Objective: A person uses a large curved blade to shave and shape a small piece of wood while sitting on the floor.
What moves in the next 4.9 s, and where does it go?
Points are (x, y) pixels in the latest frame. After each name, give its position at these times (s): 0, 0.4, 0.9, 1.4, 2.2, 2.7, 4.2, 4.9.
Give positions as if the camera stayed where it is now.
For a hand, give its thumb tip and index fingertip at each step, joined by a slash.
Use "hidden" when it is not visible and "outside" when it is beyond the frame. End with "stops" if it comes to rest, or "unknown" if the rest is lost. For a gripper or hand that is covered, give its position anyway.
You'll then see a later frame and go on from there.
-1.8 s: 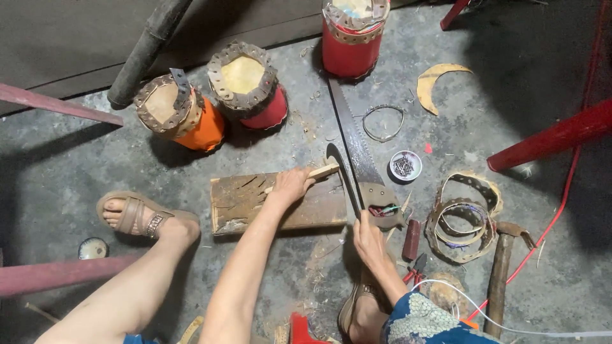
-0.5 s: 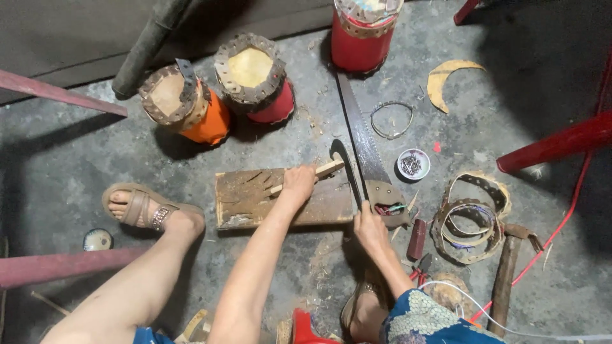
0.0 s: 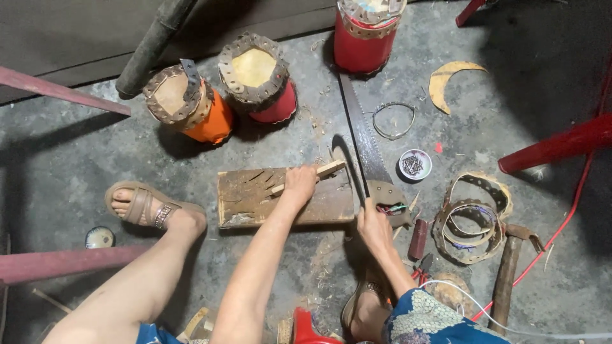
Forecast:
small pale piece of wood: (308, 177) (307, 176) (308, 173) (307, 174) (306, 175) (306, 176) (309, 175) (317, 185)
left hand: (317, 177)/(312, 176) (315, 176)/(311, 174) (315, 174)/(312, 173) (315, 175)/(312, 173) (314, 175)/(311, 174) (316, 176)/(312, 173) (317, 183)/(316, 158) (322, 185)/(325, 175)

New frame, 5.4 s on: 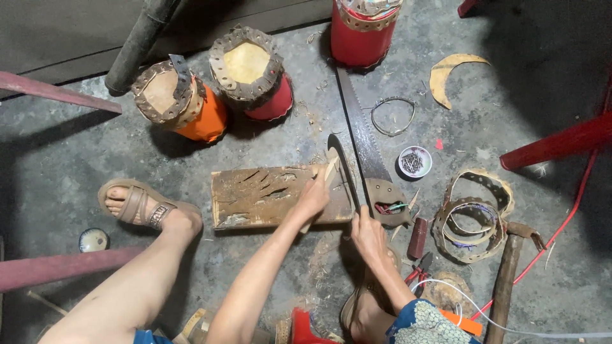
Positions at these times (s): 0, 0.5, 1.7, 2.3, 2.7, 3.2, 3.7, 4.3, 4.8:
large curved blade with wooden handle: (349, 176) (356, 166) (356, 159) (350, 172) (347, 171) (354, 158) (352, 164) (350, 166) (346, 172)
left hand: (331, 189)/(333, 177) (331, 189)/(333, 178) (330, 187)/(332, 175) (332, 189)/(333, 169) (333, 188)/(332, 168) (332, 188)/(330, 165) (330, 188)/(323, 164) (331, 183)/(329, 170) (329, 183)/(329, 172)
right hand: (355, 217)/(357, 217) (359, 209)/(362, 208) (359, 204)/(363, 202) (356, 210)/(360, 208) (353, 210)/(356, 207) (358, 205)/(362, 202) (357, 210)/(360, 207) stops

